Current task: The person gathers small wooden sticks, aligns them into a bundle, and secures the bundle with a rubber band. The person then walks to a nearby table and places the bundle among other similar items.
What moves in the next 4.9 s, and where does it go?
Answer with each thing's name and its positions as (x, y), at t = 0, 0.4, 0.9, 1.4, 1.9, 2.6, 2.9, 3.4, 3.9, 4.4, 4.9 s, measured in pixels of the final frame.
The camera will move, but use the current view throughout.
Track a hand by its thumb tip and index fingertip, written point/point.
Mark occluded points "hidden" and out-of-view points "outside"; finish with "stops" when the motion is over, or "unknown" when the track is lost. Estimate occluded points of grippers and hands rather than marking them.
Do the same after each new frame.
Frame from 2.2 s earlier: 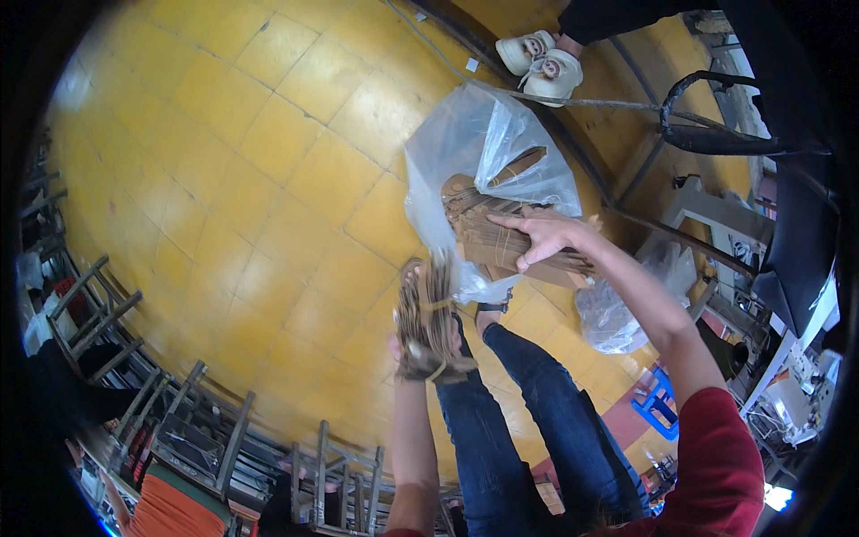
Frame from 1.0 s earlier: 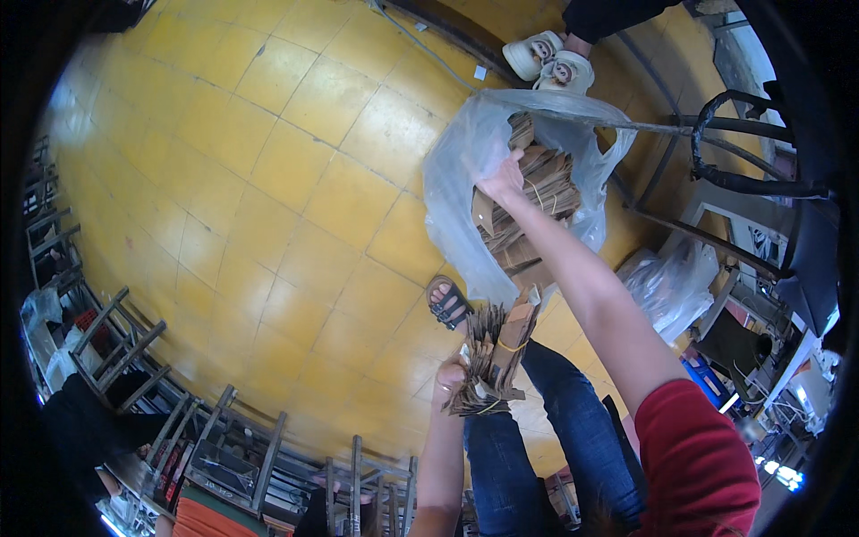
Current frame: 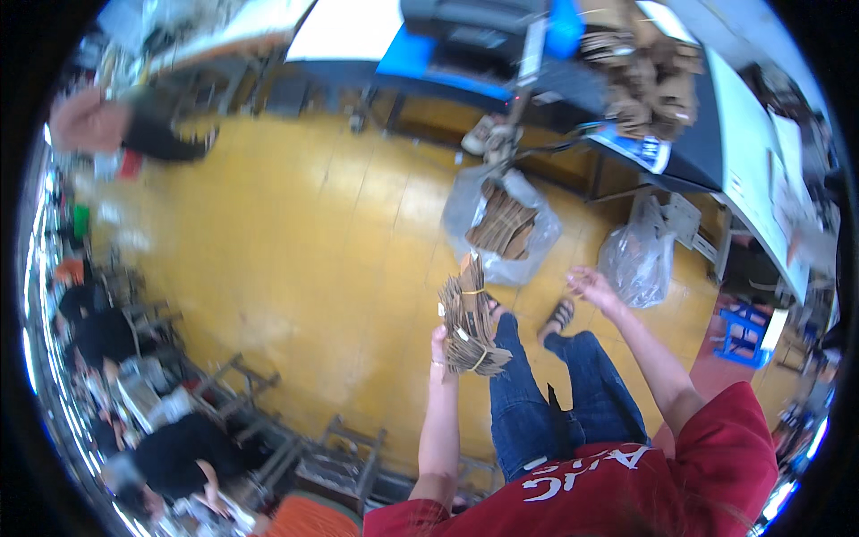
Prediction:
bunch of rubber-banded brown strips: (468, 322) (669, 410) (689, 499) (746, 468) (771, 454) (786, 444) (790, 443) (789, 451) (781, 468) (770, 488) (763, 499)
left hand: (440, 326)/(476, 300) (672, 378)/(670, 376) (704, 469)/(694, 490) (750, 455)/(739, 464) (781, 444)/(774, 453) (794, 436)/(785, 445) (796, 437)/(790, 440) (791, 449)/(786, 451) (787, 470)/(783, 471) (777, 483)/(775, 484) (765, 500)/(764, 500)
right hand: (568, 276)/(569, 270) (711, 401)/(704, 381) (690, 523)/(690, 517) (756, 471)/(747, 476) (765, 466)/(765, 459) (782, 455)/(779, 454) (794, 444)/(787, 446) (793, 451)/(784, 460) (783, 468)/(781, 467) (768, 491)/(769, 490) (760, 503)/(760, 502)

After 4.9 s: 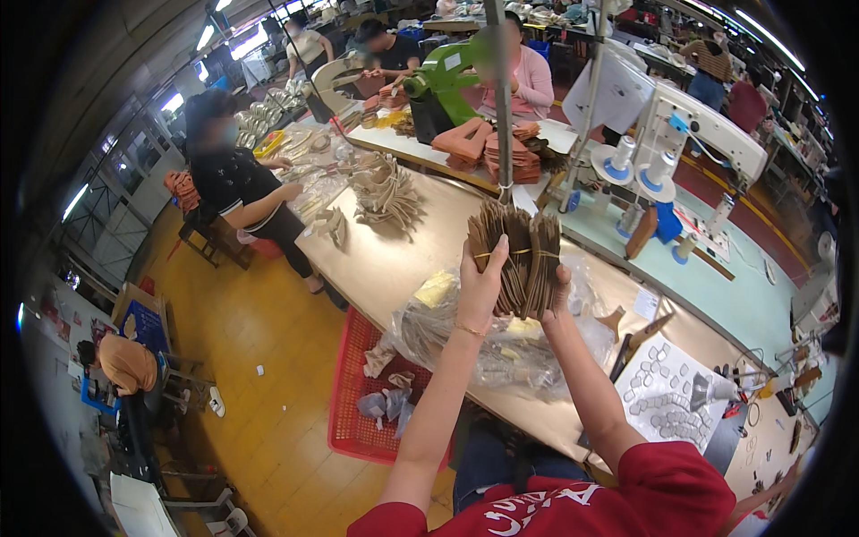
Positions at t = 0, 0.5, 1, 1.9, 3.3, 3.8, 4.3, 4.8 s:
bunch of rubber-banded brown strips: (515, 260) (534, 152) (540, 109) hidden hidden hidden hidden hidden
left hand: (503, 237)/(495, 229) (492, 190)/(484, 181) (436, 324)/(430, 316) (428, 328)/(425, 326) (495, 320)/(505, 307) outside unknown
right hand: (565, 266)/(522, 238) (575, 191)/(541, 159) (579, 133)/(557, 117) (563, 141)/(567, 141) (529, 424)/(530, 421) outside outside outside

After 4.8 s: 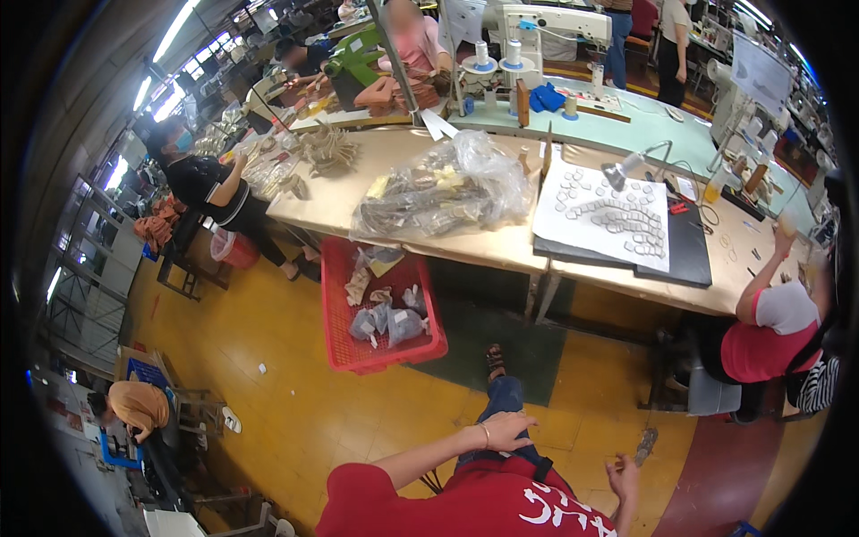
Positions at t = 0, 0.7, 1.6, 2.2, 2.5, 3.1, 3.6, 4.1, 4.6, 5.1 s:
bunch of rubber-banded brown strips: hidden (425, 57) (425, 57) (423, 43) (429, 44) (426, 54) (445, 111) (495, 176) (596, 311) (687, 498)
left hand: (529, 442)/(536, 423) (393, 186)/(393, 182) (408, 171)/(391, 166) (408, 172)/(390, 167) (407, 171)/(390, 167) (411, 170)/(393, 166) (401, 172)/(386, 164) (401, 164)/(390, 156) (522, 268)/(530, 254) (562, 363)/(550, 355)
right hand: (606, 467)/(618, 457) (461, 214)/(470, 211) (437, 66)/(460, 64) (422, 59)/(456, 49) (434, 54)/(456, 50) (437, 65)/(450, 62) (447, 114)/(449, 119) (502, 178)/(499, 178) (604, 325)/(605, 308) (688, 520)/(698, 504)

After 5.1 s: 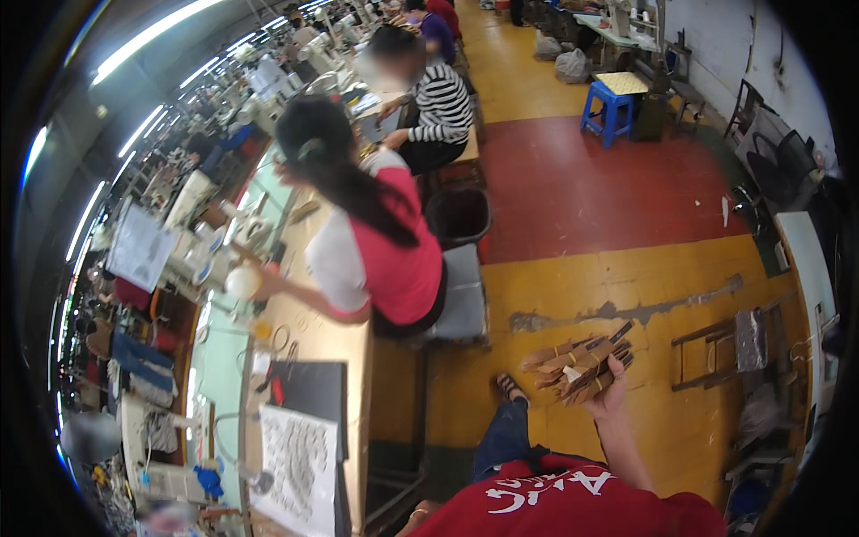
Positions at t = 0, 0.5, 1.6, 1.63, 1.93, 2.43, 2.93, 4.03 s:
bunch of rubber-banded brown strips: (580, 365) (551, 145) (400, 151) (400, 152) (398, 153) (402, 158) (298, 148) (300, 191)
left hand: (453, 483)/(449, 489) (493, 275)/(487, 277) (524, 236)/(527, 243) (527, 231)/(530, 238) (539, 228)/(542, 236) (533, 234)/(537, 241) (536, 257)/(539, 261) (319, 259)/(314, 262)
right hand: (609, 360)/(588, 344) (582, 145)/(564, 142) (405, 143)/(392, 164) (406, 143)/(393, 164) (403, 144)/(390, 165) (403, 149)/(392, 170) (296, 129)/(291, 137) (310, 205)/(308, 191)

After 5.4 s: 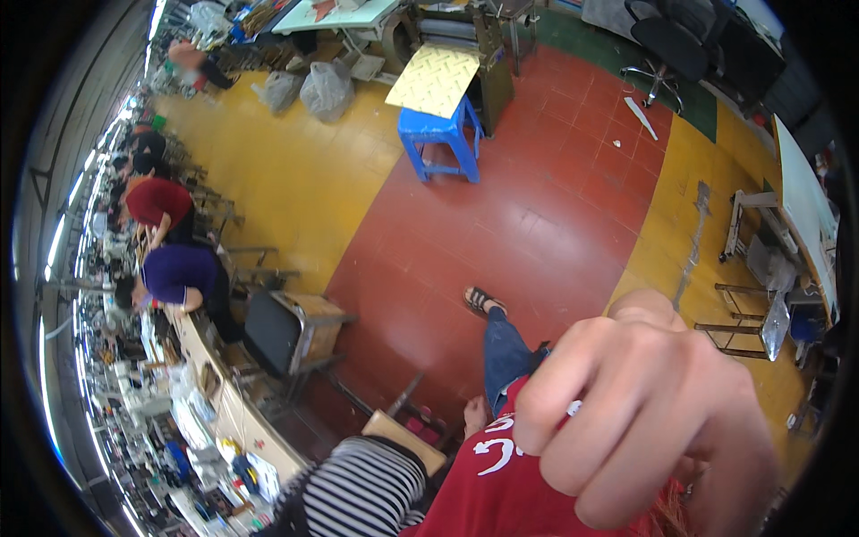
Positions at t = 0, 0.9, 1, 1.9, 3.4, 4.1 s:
left hand: (482, 396)/(480, 393) (463, 187)/(458, 187) (454, 218)/(446, 223) (325, 195)/(326, 204) (299, 120)/(293, 128) (302, 116)/(296, 124)
right hand: (655, 536)/outside outside outside (230, 40)/(210, 60) (340, 91)/(346, 90) (337, 110)/(338, 108)

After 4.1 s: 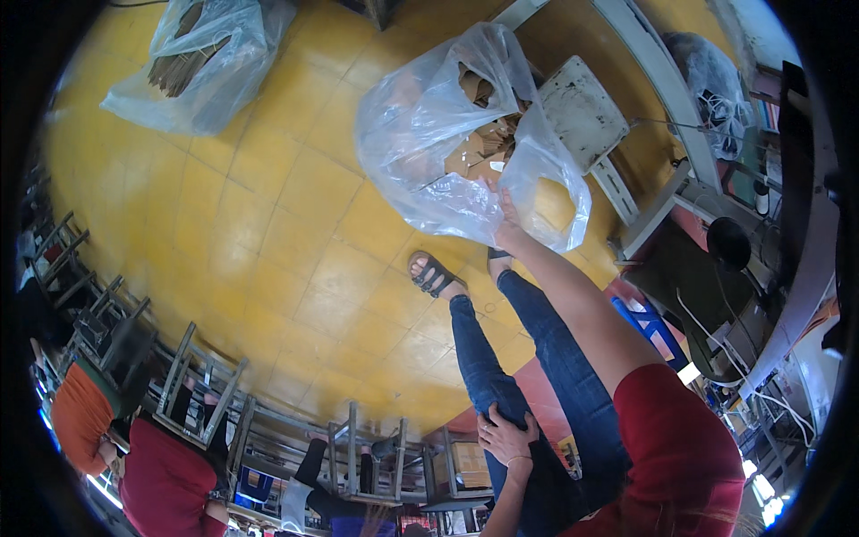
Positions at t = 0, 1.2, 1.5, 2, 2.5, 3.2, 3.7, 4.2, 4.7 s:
large translucent plastic bag: (459, 141) (505, 209) (505, 209) (505, 209) (505, 209) (505, 209) hidden hidden hidden
small clear bag of white pieces: (815, 318) (815, 318) (815, 318) (815, 318) (815, 318) (815, 318) (815, 318) (810, 315) (808, 289)
left hand: (526, 414)/(491, 406) (431, 385)/(422, 368) (589, 452)/(592, 439) (640, 455)/(643, 446) (682, 431)/(683, 420) (784, 363)/(786, 354) (795, 332)/(794, 332) (793, 325)/(774, 338) (793, 324)/(792, 322)
right hand: (483, 219)/(471, 194) (539, 433)/(538, 427) (539, 463)/(537, 459) (583, 464)/(580, 462) (646, 435)/(643, 436) (783, 350)/(786, 342) (814, 322)/(815, 313) (815, 311)/(818, 299) (795, 275)/(792, 280)

